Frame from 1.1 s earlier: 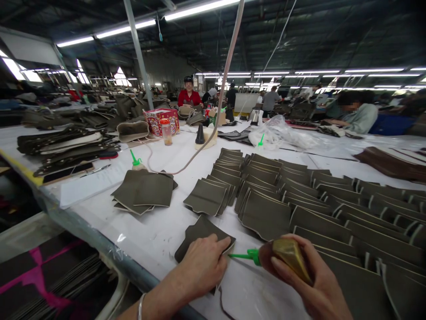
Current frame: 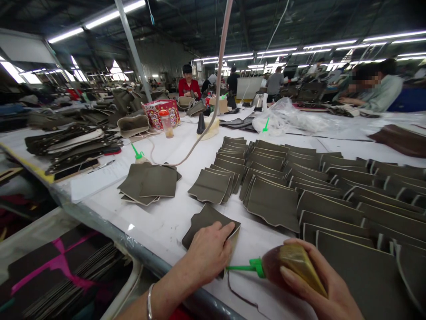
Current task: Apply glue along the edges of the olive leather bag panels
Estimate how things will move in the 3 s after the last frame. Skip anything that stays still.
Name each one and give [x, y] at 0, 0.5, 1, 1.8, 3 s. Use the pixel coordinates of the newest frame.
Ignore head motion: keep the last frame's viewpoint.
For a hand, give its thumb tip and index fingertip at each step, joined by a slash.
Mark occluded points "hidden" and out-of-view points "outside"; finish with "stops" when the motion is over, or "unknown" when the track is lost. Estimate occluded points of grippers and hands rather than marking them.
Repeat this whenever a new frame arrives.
amber glue bottle with green nozzle: [290, 268] [291, 258] [290, 261] [292, 252] hidden
right hand: [285, 265]/[287, 245] [288, 255]/[293, 239] [287, 251]/[291, 236] [285, 250]/[290, 232] unknown

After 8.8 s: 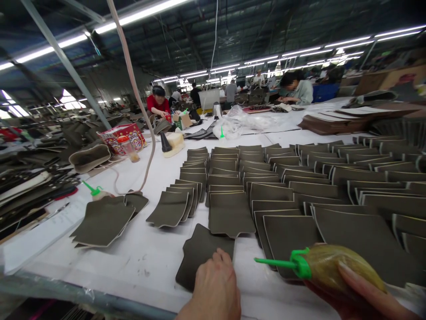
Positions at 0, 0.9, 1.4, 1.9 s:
olive leather bag panel: [203, 258] [185, 260] stops
left hand: [227, 287]/[222, 252] [202, 262]/[214, 245] stops

